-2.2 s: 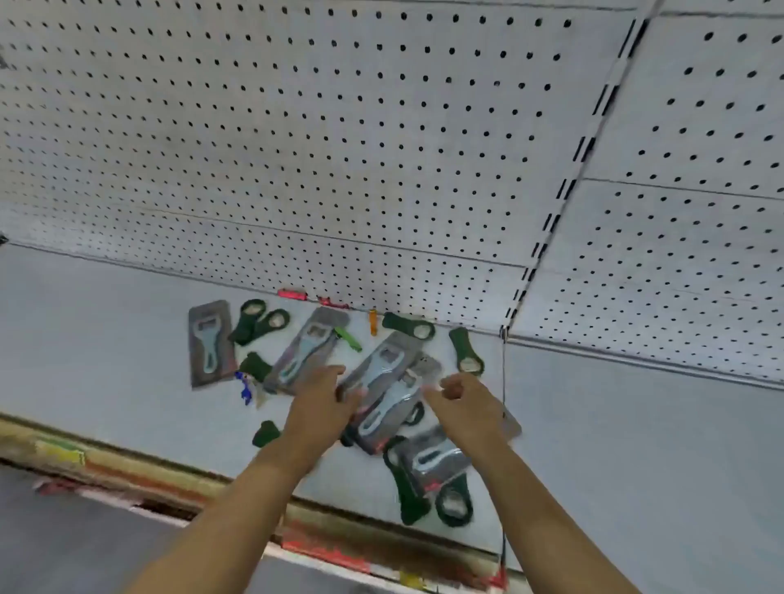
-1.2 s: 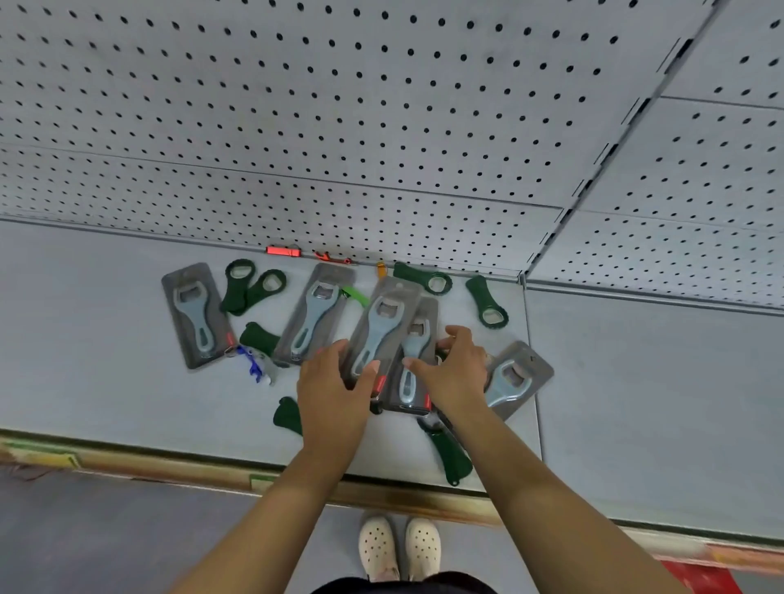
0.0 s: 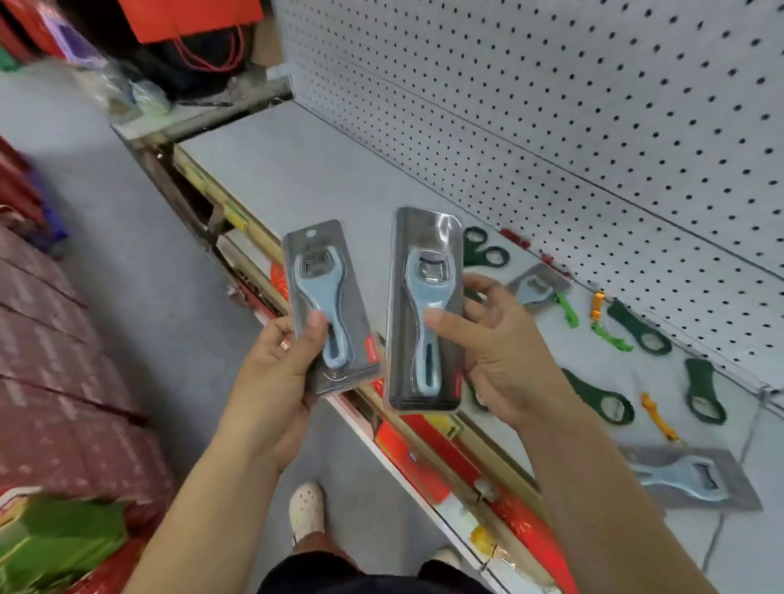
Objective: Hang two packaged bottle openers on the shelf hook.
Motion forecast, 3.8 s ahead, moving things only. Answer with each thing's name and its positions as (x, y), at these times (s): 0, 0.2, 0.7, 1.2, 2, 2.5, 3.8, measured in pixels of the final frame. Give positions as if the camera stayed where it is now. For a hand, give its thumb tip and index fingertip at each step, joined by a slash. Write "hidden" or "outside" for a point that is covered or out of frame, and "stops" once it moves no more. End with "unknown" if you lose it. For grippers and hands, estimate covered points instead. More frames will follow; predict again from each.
packaged light-blue bottle opener: (328, 306) (226, 286) (83, 147) (69, 12) outside outside outside
packaged light-blue bottle opener: (426, 309) (330, 270) (145, 147) outside outside outside hidden
left hand: (327, 310)/(325, 317) (227, 286)/(240, 277) (73, 147)/(83, 134) outside outside outside outside
right hand: (431, 320)/(449, 286) (329, 266)/(351, 233) (142, 127)/(184, 78) outside outside outside outside

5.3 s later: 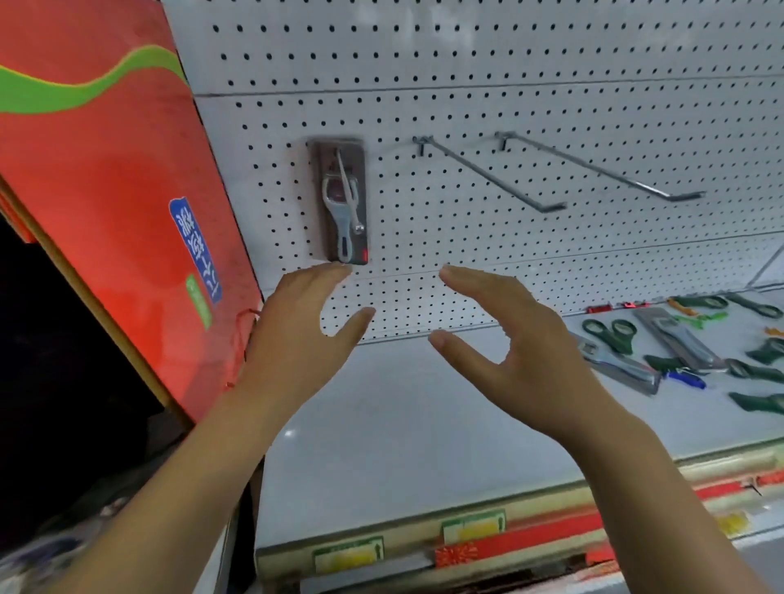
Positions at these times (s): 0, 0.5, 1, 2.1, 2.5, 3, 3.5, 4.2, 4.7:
packaged light-blue bottle opener: (616, 364) (616, 364) (616, 364) (614, 356) (611, 380) (618, 385) (676, 407) outside outside
packaged light-blue bottle opener: (680, 338) (680, 338) (680, 338) (680, 329) (672, 343) (708, 348) (737, 362) (656, 537) (530, 470)
left hand: (367, 311)/(348, 273) (567, 441)/(542, 393) (779, 526)/(726, 482) (642, 355)/(573, 350) (639, 391)/(603, 410) (654, 392)/(620, 427) (702, 413)/(670, 426) outside (429, 583)/(388, 541)
right hand: (436, 336)/(441, 273) (676, 465)/(682, 418) outside (684, 338)/(699, 334) (683, 359)/(700, 342) (738, 365)/(716, 337) (760, 350)/(737, 353) (703, 544)/(644, 521) (565, 496)/(543, 442)

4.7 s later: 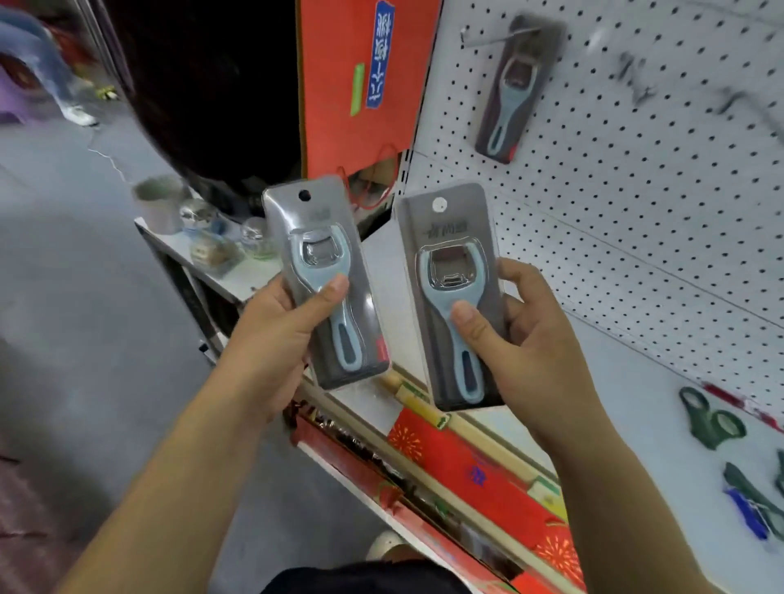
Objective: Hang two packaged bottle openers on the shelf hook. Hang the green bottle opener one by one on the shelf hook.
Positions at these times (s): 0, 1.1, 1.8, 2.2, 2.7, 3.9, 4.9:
packaged light-blue bottle opener: (328, 282) (390, 117) (452, 149) (456, 134) (475, 122) (498, 126) (498, 126)
packaged light-blue bottle opener: (457, 296) (457, 128) (462, 12) (462, 12) hidden hidden hidden
left hand: (344, 282)/(345, 263) (375, 44)/(406, 74) (432, 69)/(445, 112) (449, 40)/(447, 77) (492, 16)/(479, 47) (450, 68)/(461, 26) outside/(735, 578)
right hand: (457, 305)/(474, 267) (459, 133)/(508, 84) (507, 65)/(520, 33) (450, 89)/(476, 55) (445, 85)/(463, 53) (467, 144)/(505, 101) outside

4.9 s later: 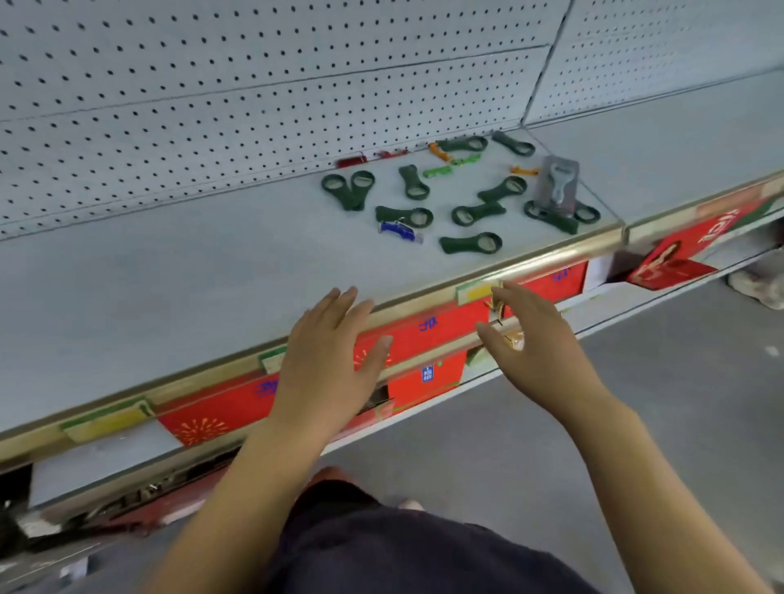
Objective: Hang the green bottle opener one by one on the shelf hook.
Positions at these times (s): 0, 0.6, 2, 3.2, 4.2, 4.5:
packaged light-blue bottle opener: (559, 185) (559, 185) (565, 164) (254, 250) outside outside
dark green bottle opener: (472, 244) (472, 244) (496, 224) (155, 321) outside outside
left hand: (387, 334)/(372, 296) (477, 247)/(466, 228) (514, 209)/(514, 213) (137, 293)/(168, 290) outside outside
right hand: (480, 325)/(492, 287) (566, 232)/(578, 211) (559, 163)/(567, 174) (234, 261)/(244, 222) outside outside

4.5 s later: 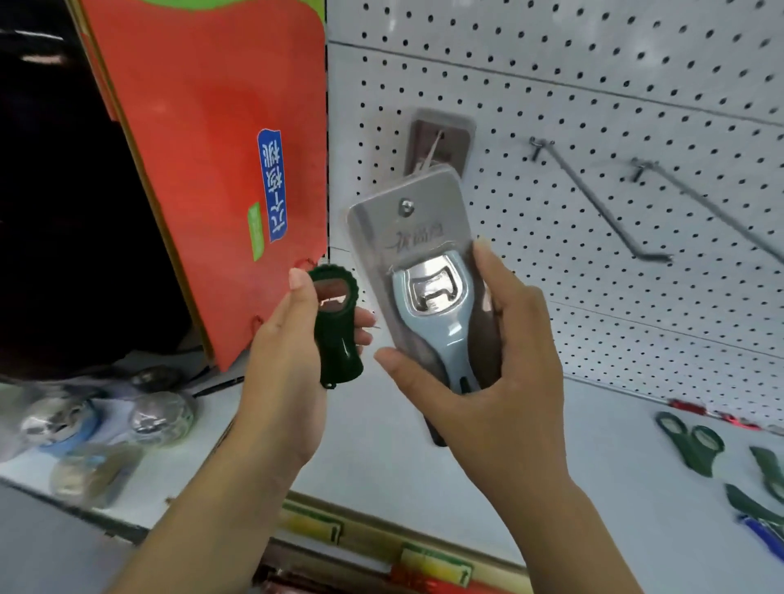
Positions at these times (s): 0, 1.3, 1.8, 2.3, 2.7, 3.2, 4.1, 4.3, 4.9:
packaged light-blue bottle opener: (431, 300) (428, 193) stops
dark green bottle opener: (334, 326) (317, 378) (440, 362) (659, 317) (607, 279) (580, 230) (552, 229) stops
left hand: (301, 270)/(349, 277) (292, 327)/(335, 331) (415, 337)/(439, 337) (563, 189)/(596, 178) (555, 187)/(603, 191) (543, 209)/(544, 176) (515, 514)/(514, 473) (587, 523)/(581, 485) (715, 498)/(689, 459)
right hand: (386, 366)/(477, 248) (413, 253)/(463, 188) (445, 407)/(433, 406) (677, 385)/(702, 350) (622, 329)/(632, 305) (596, 264)/(607, 258) (584, 517)/(603, 493) (673, 544)/(692, 522) outside

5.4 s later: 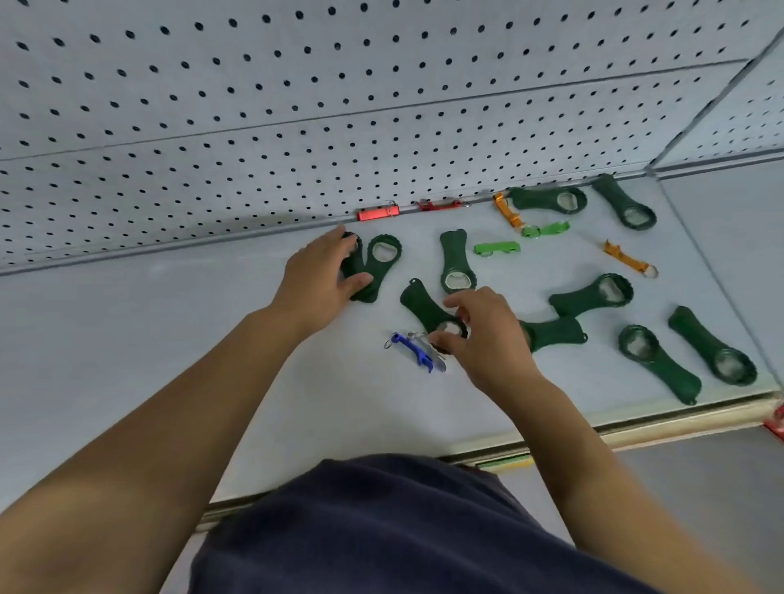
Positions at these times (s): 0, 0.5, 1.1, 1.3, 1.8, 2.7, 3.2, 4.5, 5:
dark green bottle opener: (431, 310) (431, 293) (285, 334) (140, 407) hidden hidden hidden hidden hidden
dark green bottle opener: (353, 261) (334, 276) (175, 354) (23, 429) hidden hidden hidden hidden hidden
left hand: (368, 277)/(352, 238) (356, 279)/(319, 236) (126, 337)/(134, 307) outside unknown
right hand: (432, 333)/(444, 300) (434, 307)/(442, 305) (309, 328)/(323, 312) (176, 361)/(196, 345) unknown

